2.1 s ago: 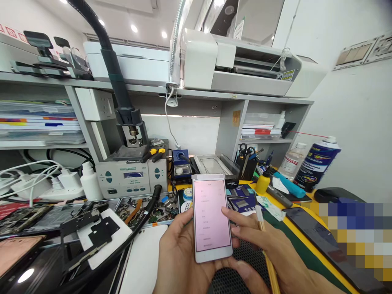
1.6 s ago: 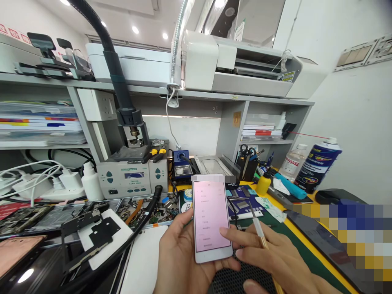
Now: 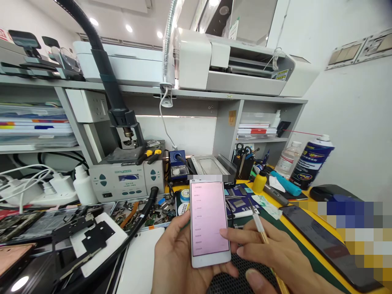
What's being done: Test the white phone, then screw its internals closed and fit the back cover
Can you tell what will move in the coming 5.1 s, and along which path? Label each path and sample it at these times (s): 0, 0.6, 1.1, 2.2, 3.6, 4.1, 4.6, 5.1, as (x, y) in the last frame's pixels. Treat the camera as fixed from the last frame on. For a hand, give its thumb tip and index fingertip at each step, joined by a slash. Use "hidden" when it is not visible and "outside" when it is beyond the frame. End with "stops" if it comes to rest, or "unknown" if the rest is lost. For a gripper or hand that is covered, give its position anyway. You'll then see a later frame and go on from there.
right hand: (256, 261)/(239, 259) (258, 256)/(242, 255) (257, 258)/(245, 266) (251, 253)/(237, 235) (257, 258)/(243, 273) (256, 259)/(238, 268) (255, 257)/(244, 271) (257, 261)/(250, 279)

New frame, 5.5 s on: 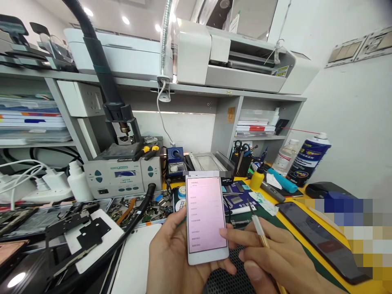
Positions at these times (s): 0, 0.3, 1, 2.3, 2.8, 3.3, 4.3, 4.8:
right hand: (256, 253)/(239, 262) (258, 259)/(250, 277) (257, 260)/(250, 280) (251, 263)/(248, 282) (249, 264)/(248, 284) (248, 262)/(246, 280) (249, 266)/(248, 283) (249, 265)/(249, 282)

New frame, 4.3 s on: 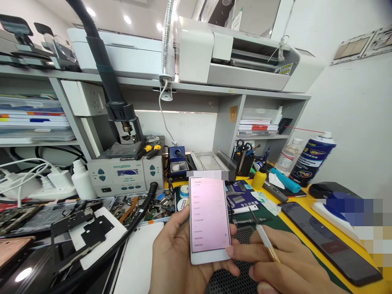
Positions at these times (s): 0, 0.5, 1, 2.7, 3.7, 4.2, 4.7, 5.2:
gold-handled craft knife: (271, 251) (270, 251) (272, 250) (269, 245) (271, 241) (278, 243) (278, 243) (279, 240)
left hand: (193, 205)/(229, 214) (193, 204)/(228, 211) (192, 204)/(228, 210) (193, 203)/(228, 213) (194, 203)/(228, 205) stops
right hand: (252, 266)/(251, 283) (252, 264)/(251, 281) (255, 269)/(253, 283) (252, 256)/(240, 259) (251, 249)/(240, 236) (256, 251)/(244, 241) (259, 252)/(246, 250) (256, 250)/(247, 239)

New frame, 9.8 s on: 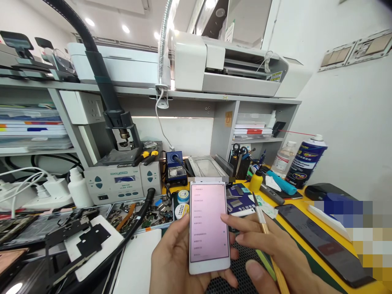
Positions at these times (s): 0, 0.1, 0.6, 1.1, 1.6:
gold-handled craft knife: (269, 245) (279, 244) (272, 245) (277, 244) (276, 243)

